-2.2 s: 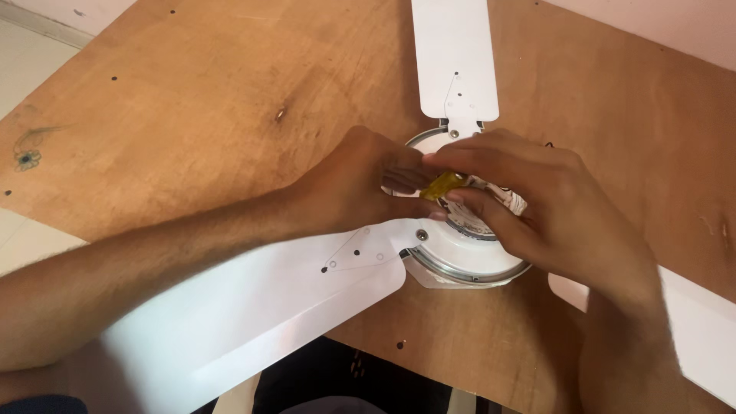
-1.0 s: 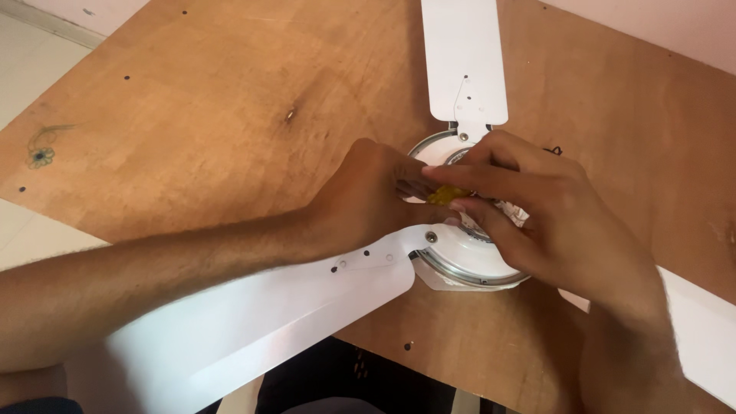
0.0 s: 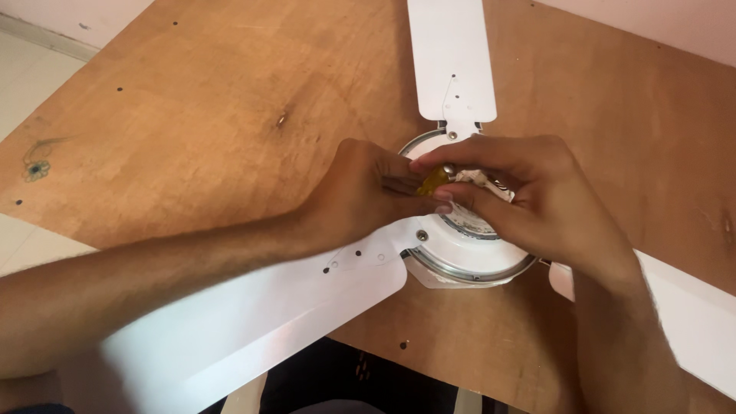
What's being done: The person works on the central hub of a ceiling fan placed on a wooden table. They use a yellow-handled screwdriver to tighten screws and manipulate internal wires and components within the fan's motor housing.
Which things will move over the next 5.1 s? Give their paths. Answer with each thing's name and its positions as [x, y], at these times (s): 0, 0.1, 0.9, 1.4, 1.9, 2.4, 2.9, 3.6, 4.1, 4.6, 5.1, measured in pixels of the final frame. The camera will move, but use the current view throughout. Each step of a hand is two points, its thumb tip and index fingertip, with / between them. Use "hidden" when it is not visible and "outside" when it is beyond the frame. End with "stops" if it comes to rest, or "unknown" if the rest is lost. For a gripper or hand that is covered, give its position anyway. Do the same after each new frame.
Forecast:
yellow-handled screwdriver: [431, 183] [432, 182] [439, 170] [450, 179] [424, 194] [443, 153] hidden hidden hidden hidden hidden
left hand: [438, 206]/[442, 188] [438, 205]/[437, 192] [426, 203]/[436, 204] [434, 208]/[448, 203] [459, 174]/[446, 108] [484, 116]/[463, 180] [480, 135]/[442, 177] [490, 133]/[441, 171] [456, 128]/[429, 185] [449, 137]/[434, 193] [474, 158]/[442, 213]
right hand: [445, 193]/[426, 160] [444, 192]/[424, 160] [411, 177]/[431, 144] [435, 194]/[430, 165] [433, 208]/[396, 84] [718, 269]/[571, 10] [613, 151]/[508, 21] [709, 159]/outside outside/[626, 12] outside [734, 171]/[594, 18]

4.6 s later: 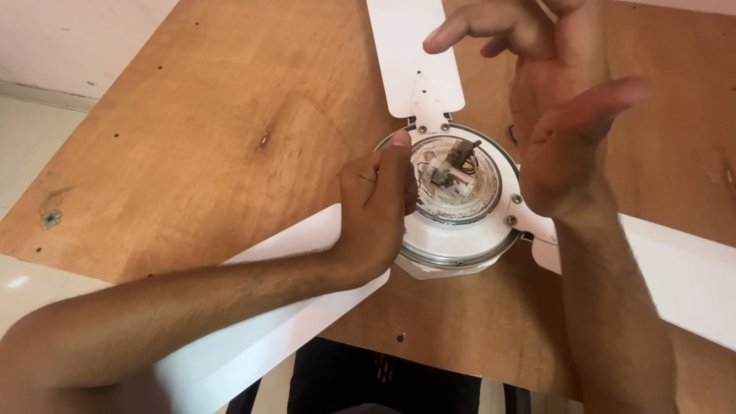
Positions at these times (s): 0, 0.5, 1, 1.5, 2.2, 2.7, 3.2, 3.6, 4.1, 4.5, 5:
yellow-handled screwdriver: hidden hidden hidden hidden [399, 194] [418, 189] [396, 180] [402, 179] [411, 179] [413, 183] [422, 206]
left hand: [402, 136]/[401, 191] [429, 152]/[412, 209] [451, 190]/[463, 205] [473, 225]/[478, 156] [444, 177]/[432, 204] [452, 168]/[403, 192] [413, 128]/[401, 170] [397, 130]/[415, 188] [452, 138]/[472, 182] [470, 166]/[423, 219] [439, 161]/[470, 170]
right hand: [653, 114]/outside [621, 122]/[494, 3] [430, 196]/[410, 159] [468, 219]/[426, 204] [417, 189]/[470, 183] [485, 226]/[521, 177] [507, 234]/[522, 178] [502, 227]/[520, 182] [548, 244]/[526, 181] [546, 217]/[532, 177] [429, 196]/[449, 170]

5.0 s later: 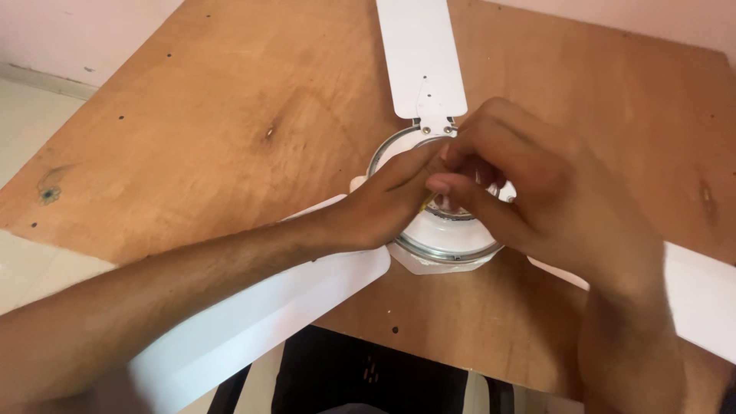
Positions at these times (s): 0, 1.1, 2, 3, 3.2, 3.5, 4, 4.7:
yellow-handled screwdriver: [429, 199] [692, 194] [582, 273] [542, 169] [553, 187] [501, 147] hidden hidden
left hand: [447, 160]/[472, 172] [273, 356]/[219, 263] [200, 277]/[187, 195] [444, 173]/[449, 125] [433, 168]/[451, 118] [440, 128]/[454, 119] [446, 119]/[461, 106] [442, 117]/[450, 113]
right hand: [439, 187]/[457, 167] [710, 165]/[686, 163] [551, 318]/[579, 261] [569, 172]/[586, 160] [571, 175]/[578, 159] [475, 138]/[482, 135] [460, 139]/[472, 136] [471, 142]/[477, 129]

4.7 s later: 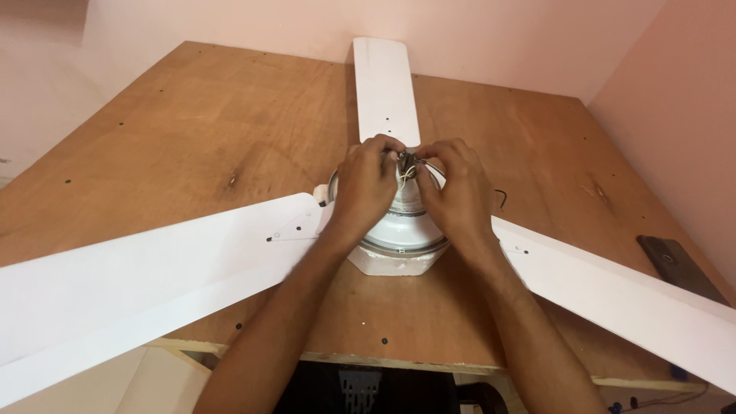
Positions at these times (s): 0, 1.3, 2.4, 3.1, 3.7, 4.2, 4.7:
right hand: [419, 165]/[421, 156] [422, 161]/[422, 154] [418, 161]/[417, 154] [421, 160]/[419, 152] [442, 162]/[423, 149] [423, 157]/[415, 149] [418, 160]/[416, 152]

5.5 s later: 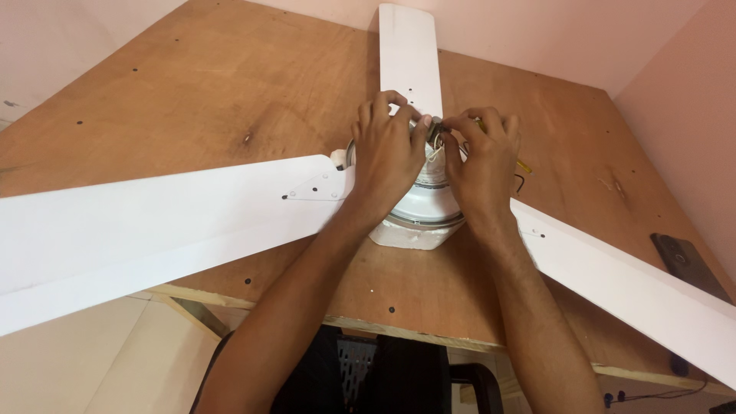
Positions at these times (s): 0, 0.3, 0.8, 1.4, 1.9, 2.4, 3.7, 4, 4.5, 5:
yellow-handled screwdriver: [497, 141] [497, 141] [497, 140] [496, 141] [496, 142] [496, 150] [505, 154] [506, 156] stops

